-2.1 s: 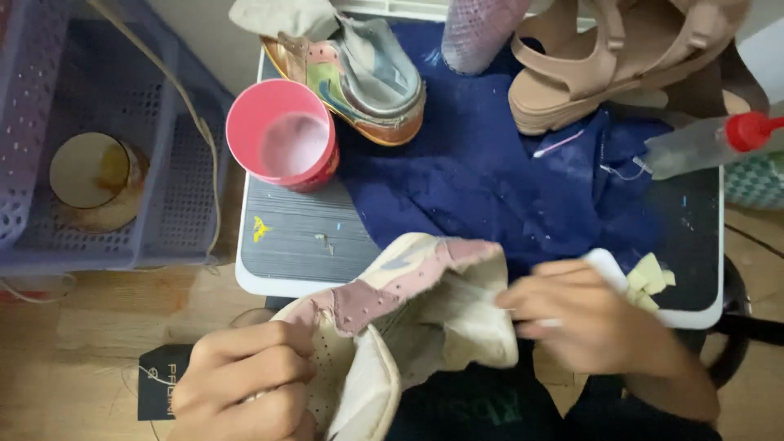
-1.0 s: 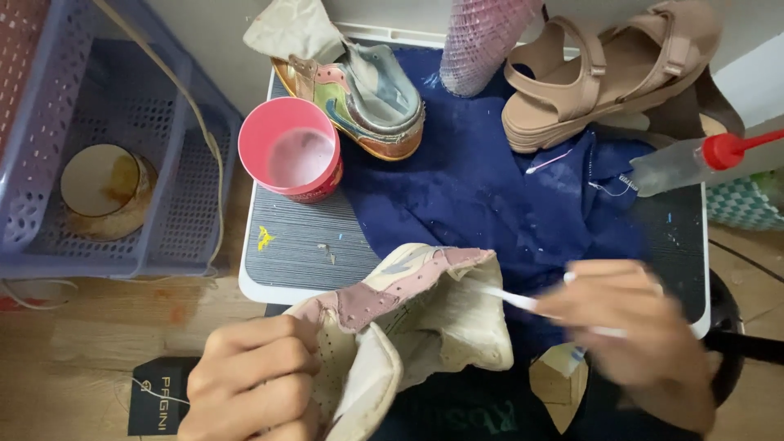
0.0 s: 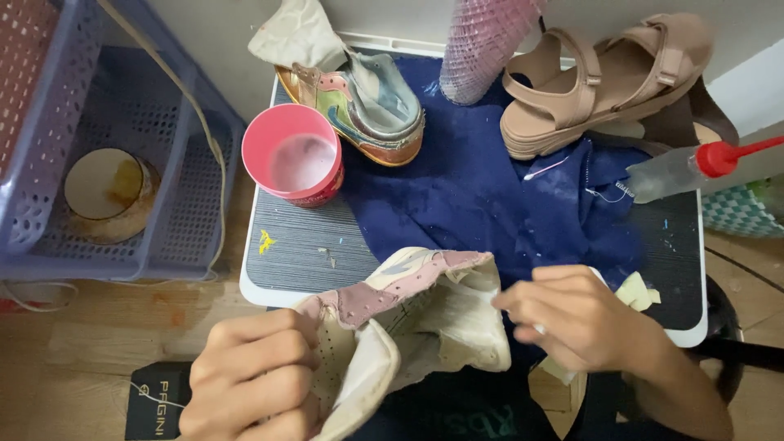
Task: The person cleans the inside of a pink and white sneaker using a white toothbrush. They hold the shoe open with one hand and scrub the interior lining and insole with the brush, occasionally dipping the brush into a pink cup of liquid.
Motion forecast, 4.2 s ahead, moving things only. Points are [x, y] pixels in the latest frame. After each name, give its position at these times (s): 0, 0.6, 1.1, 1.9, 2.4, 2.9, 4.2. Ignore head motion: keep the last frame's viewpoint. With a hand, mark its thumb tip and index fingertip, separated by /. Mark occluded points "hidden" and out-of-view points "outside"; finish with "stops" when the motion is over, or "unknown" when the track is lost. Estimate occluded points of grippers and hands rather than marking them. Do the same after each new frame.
white toothbrush: [496, 303] [504, 304] [561, 336] [494, 290] [493, 283] [520, 284] [526, 283]
right hand: [538, 332]/[530, 324] [541, 339]/[542, 333] [612, 370]/[586, 359] [528, 324]/[527, 322] [527, 325]/[528, 318] [550, 331]/[541, 320] [577, 316]/[554, 305]

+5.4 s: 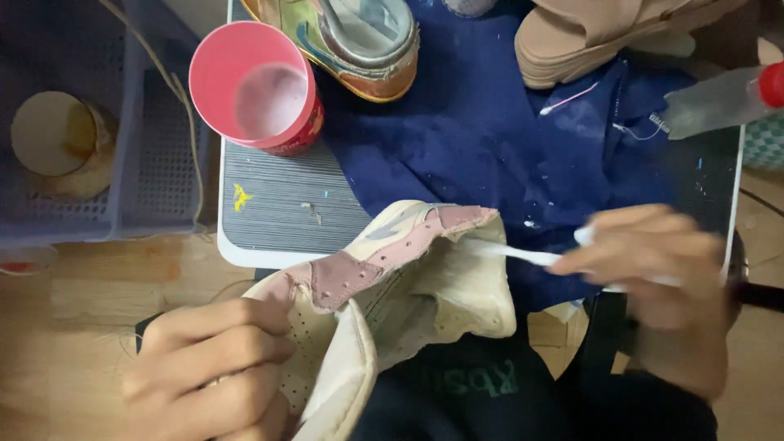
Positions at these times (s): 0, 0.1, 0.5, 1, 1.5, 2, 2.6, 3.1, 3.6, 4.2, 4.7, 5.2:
pink and white sneaker: [370, 309] [372, 313] [373, 310] [369, 319] [363, 325] [361, 325] [361, 327] [364, 323] [367, 349] [358, 351] [361, 383] [420, 379]
white toothbrush: [551, 260] [549, 270] [513, 278] [500, 270] [485, 259] [496, 267] [510, 261] [556, 270] [555, 259] [552, 263] [552, 260] [533, 250]
left hand: [295, 369]/[254, 402] [295, 361]/[253, 400] [299, 361]/[263, 391] [286, 366]/[253, 417] [277, 398]/[248, 420] [286, 396]/[249, 415] [277, 403]/[257, 412] [290, 388]/[263, 394] outside/[226, 381] outside outside/[355, 385] outside
right hand: [641, 291]/[598, 287] [625, 291]/[581, 289] [582, 305]/[556, 301] [475, 294]/[518, 301] [489, 297]/[511, 299] [495, 317]/[522, 308] [543, 303]/[551, 294] [639, 311]/[588, 284] [615, 290]/[581, 276] [617, 284]/[581, 273] [611, 279]/[580, 269] [594, 267]/[562, 259]

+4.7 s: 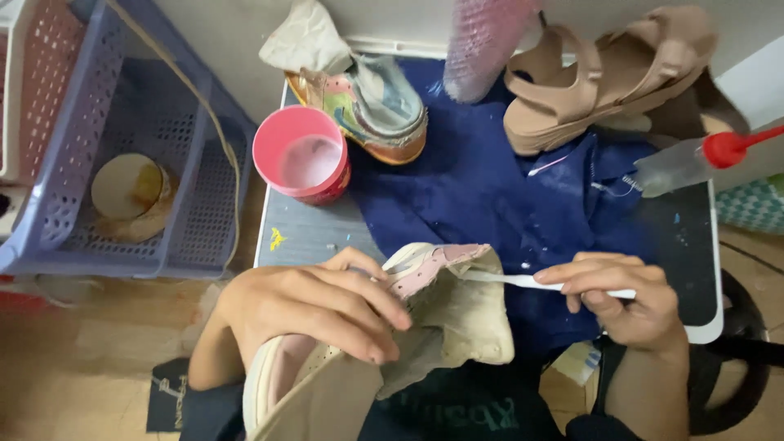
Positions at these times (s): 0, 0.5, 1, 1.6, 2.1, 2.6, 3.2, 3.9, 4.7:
pink and white sneaker: [380, 343] [425, 371] [455, 372] [447, 343] [438, 335] [433, 332] stops
white toothbrush: [539, 283] [521, 272] [533, 275] [532, 256] [528, 257] [505, 250] [478, 248] [462, 260] [478, 268]
left hand: [295, 389]/[373, 358] outside outside [367, 329]/[419, 259] [419, 322]/[447, 224] [399, 314]/[444, 227] [389, 249]/[442, 225] stops
right hand: [588, 296]/[564, 291] [571, 284]/[546, 281] [588, 283]/[554, 277] [587, 262]/[558, 263] [585, 263]/[555, 262] [562, 261]/[526, 253] [501, 238]/[487, 240] [500, 246]/[486, 264] [488, 289]/[488, 288]

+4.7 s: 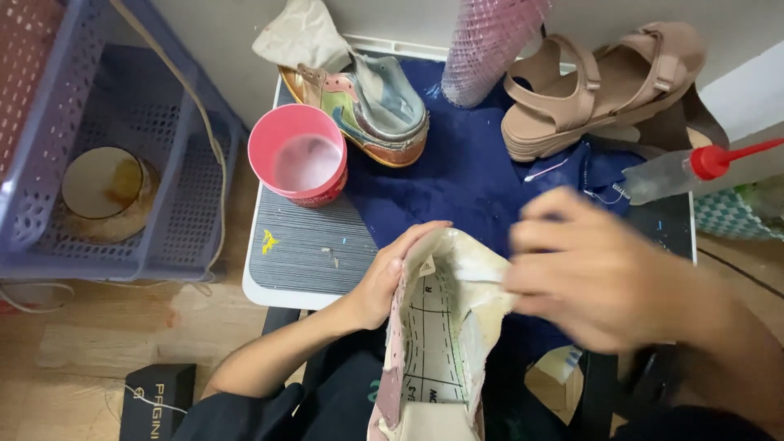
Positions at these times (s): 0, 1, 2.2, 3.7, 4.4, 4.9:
white toothbrush: [494, 277] [523, 293] [524, 348] [557, 369] [522, 273] [495, 280]
right hand: [505, 298]/[503, 297] [529, 304]/[525, 313] [567, 427]/[566, 401] [607, 437]/[563, 382] [552, 346]/[538, 296] [461, 309]/[509, 310]

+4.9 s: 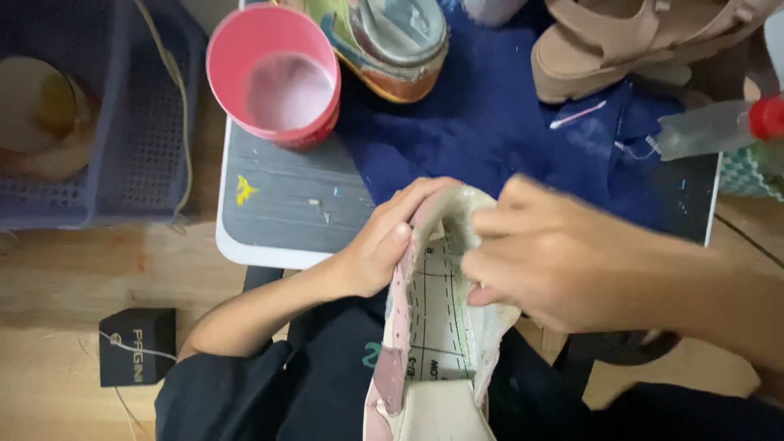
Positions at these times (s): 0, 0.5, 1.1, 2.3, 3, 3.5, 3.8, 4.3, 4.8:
white toothbrush: [528, 256] [496, 263] [473, 214] hidden [484, 241] [491, 244] stops
right hand: [489, 296]/[548, 298] [509, 288]/[542, 285] [494, 241]/[521, 253] [522, 237]/[514, 246] [489, 301]/[518, 299] [512, 295]/[527, 298] [528, 281]/[528, 291] [529, 276]/[521, 285] [529, 276]/[524, 285]

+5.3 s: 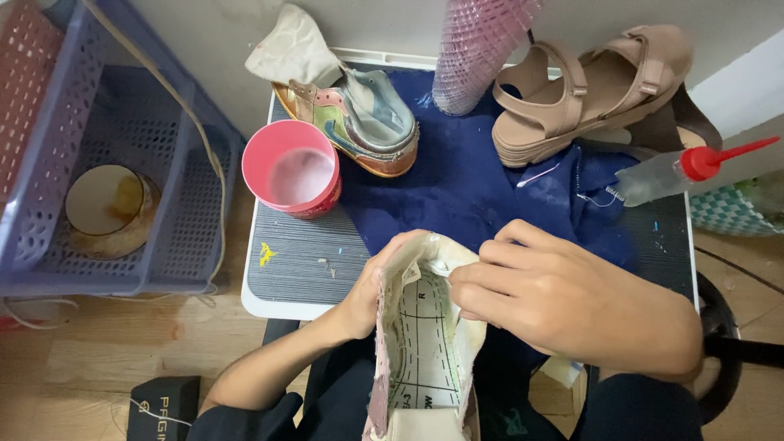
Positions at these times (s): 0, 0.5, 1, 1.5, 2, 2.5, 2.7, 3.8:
white toothbrush: [443, 272] [443, 270] [442, 270] [437, 269] [437, 264] [436, 259] [437, 257] [443, 241]
right hand: [477, 292]/[473, 303] [477, 288]/[473, 304] [476, 285]/[473, 303] [466, 287]/[472, 305] [455, 280]/[461, 298] [483, 249]/[480, 283] [458, 271]/[466, 282] [473, 216]/[457, 232]

